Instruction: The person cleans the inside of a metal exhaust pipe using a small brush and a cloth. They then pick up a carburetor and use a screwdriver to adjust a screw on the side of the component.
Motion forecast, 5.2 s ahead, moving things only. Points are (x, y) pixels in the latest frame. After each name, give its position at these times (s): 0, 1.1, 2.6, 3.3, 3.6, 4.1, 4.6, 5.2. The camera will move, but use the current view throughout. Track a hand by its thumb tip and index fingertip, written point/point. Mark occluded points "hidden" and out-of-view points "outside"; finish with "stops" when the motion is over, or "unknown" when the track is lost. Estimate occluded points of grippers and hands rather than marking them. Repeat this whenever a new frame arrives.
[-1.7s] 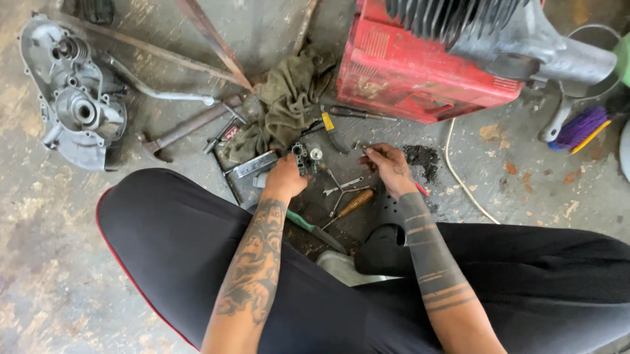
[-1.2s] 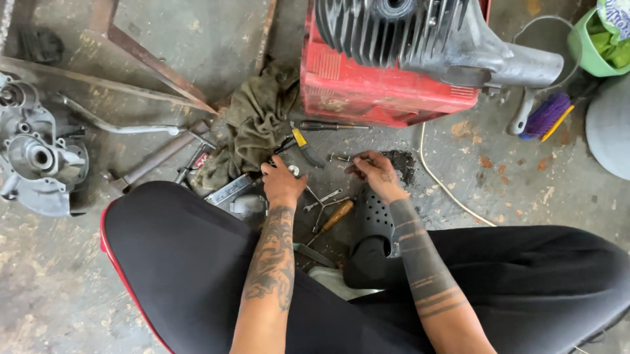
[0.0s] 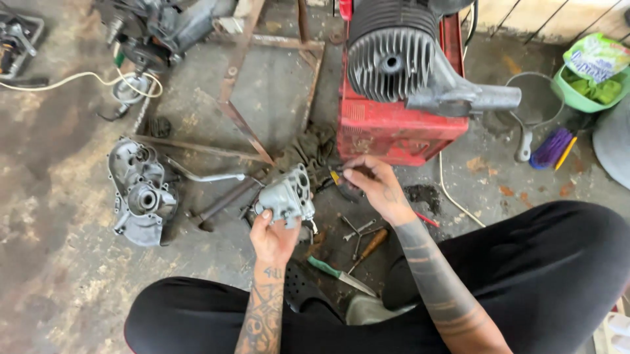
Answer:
grey metal carburetor: (286, 198) (307, 225) (311, 235) (314, 236) (310, 228) (310, 229) (309, 229) (305, 227)
small metal screw: (341, 171) (348, 201) (337, 209) (331, 210) (330, 210) (327, 209) stops
left hand: (268, 208)/(275, 192) (323, 250)/(306, 193) (329, 255)/(306, 199) (330, 253)/(309, 203) (329, 247)/(302, 198) (328, 246)/(304, 199) (325, 247)/(302, 197) (320, 246)/(297, 196)
right hand: (344, 174)/(342, 169) (351, 207)/(349, 196) (346, 218)/(340, 206) (336, 208)/(349, 217) (348, 202)/(339, 195) (332, 204)/(345, 217) (331, 206)/(344, 220) (325, 206)/(337, 221)

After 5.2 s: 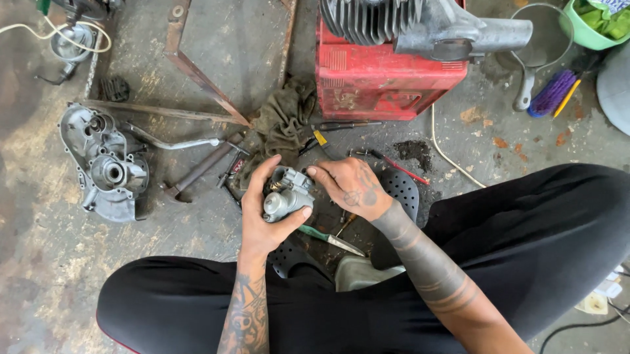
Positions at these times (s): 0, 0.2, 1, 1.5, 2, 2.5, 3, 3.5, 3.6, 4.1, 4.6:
grey metal carburetor: (288, 194) (285, 191) (287, 192) (282, 193) (311, 197) (314, 210) (313, 206) (221, 182) (216, 184) (229, 172) (239, 175)
left hand: (307, 213)/(276, 159) (304, 209)/(272, 158) (306, 210)/(275, 157) (303, 209)/(270, 160) (321, 217)/(299, 162) (271, 178)/(303, 198) (283, 186)/(310, 184) (185, 178)/(224, 146) (177, 181)/(215, 147) (195, 174)/(224, 147) (213, 176)/(229, 147)
right hand: (309, 168)/(324, 183) (309, 166)/(317, 170) (310, 168)/(309, 164) (299, 165)/(314, 188) (312, 170)/(301, 184) (295, 198)/(295, 179) (337, 155)/(334, 178) (361, 167)/(366, 160) (364, 178)/(369, 172) (365, 198)/(361, 189) (367, 199)/(361, 185)

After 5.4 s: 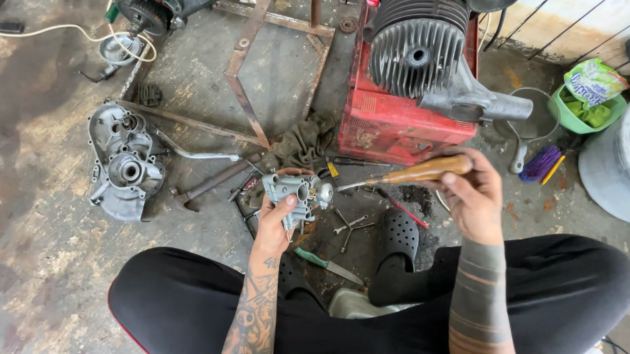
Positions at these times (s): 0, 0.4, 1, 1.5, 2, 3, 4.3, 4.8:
wooden-handled screwdriver: (406, 175) (409, 190) (403, 188) (402, 189) (408, 196) (407, 191) (405, 194) (404, 198)
left hand: (291, 198)/(297, 172) (301, 209)/(298, 178) (302, 206)/(301, 179) (306, 207)/(302, 179) stops
right hand: (446, 177)/(447, 151) (460, 190)/(469, 163) (455, 183)/(468, 179) (451, 183)/(465, 180) (459, 184)/(471, 180) (456, 184)/(472, 181) (458, 201)/(447, 155) (450, 193)/(455, 153)

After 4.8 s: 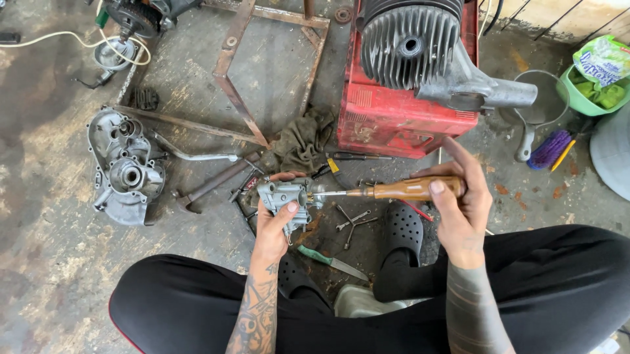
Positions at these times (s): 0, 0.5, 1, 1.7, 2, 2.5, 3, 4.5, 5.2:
grey metal carburetor: (288, 202) (289, 202) (290, 202) (291, 204) (291, 205) (292, 203) (293, 203) (320, 214) (329, 220)
wooden-handled screwdriver: (392, 191) (392, 191) (392, 188) (393, 191) (393, 192) (393, 193) (394, 197) (416, 234) (428, 251)
left hand: (299, 203)/(294, 177) (297, 204)/(293, 178) (300, 204)/(294, 179) (302, 207)/(296, 181) (302, 206)/(297, 180) (304, 207)/(298, 181) (304, 207)/(299, 182) (328, 223)/(326, 191) (343, 234)/(339, 199)
right hand: (440, 184)/(444, 141) (437, 184)/(436, 147) (431, 190)/(434, 152) (437, 189)/(438, 156) (435, 191)/(435, 164) (430, 196)/(430, 163) (430, 196)/(434, 163) (460, 255)/(428, 223) (458, 250)/(433, 250)

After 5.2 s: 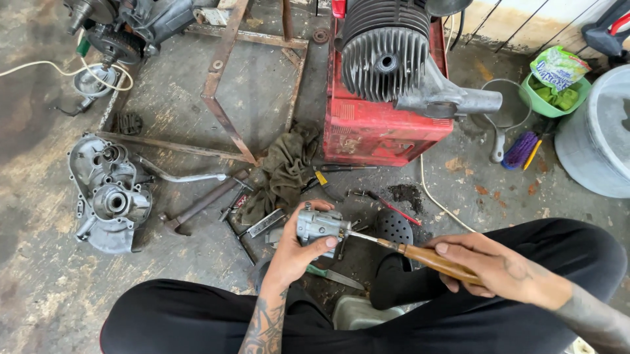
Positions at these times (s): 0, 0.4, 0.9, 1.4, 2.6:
right hand: (445, 250)/(421, 253) (444, 280)/(441, 252) (439, 270)/(429, 251) (437, 282)/(434, 256) (444, 272)/(435, 245)

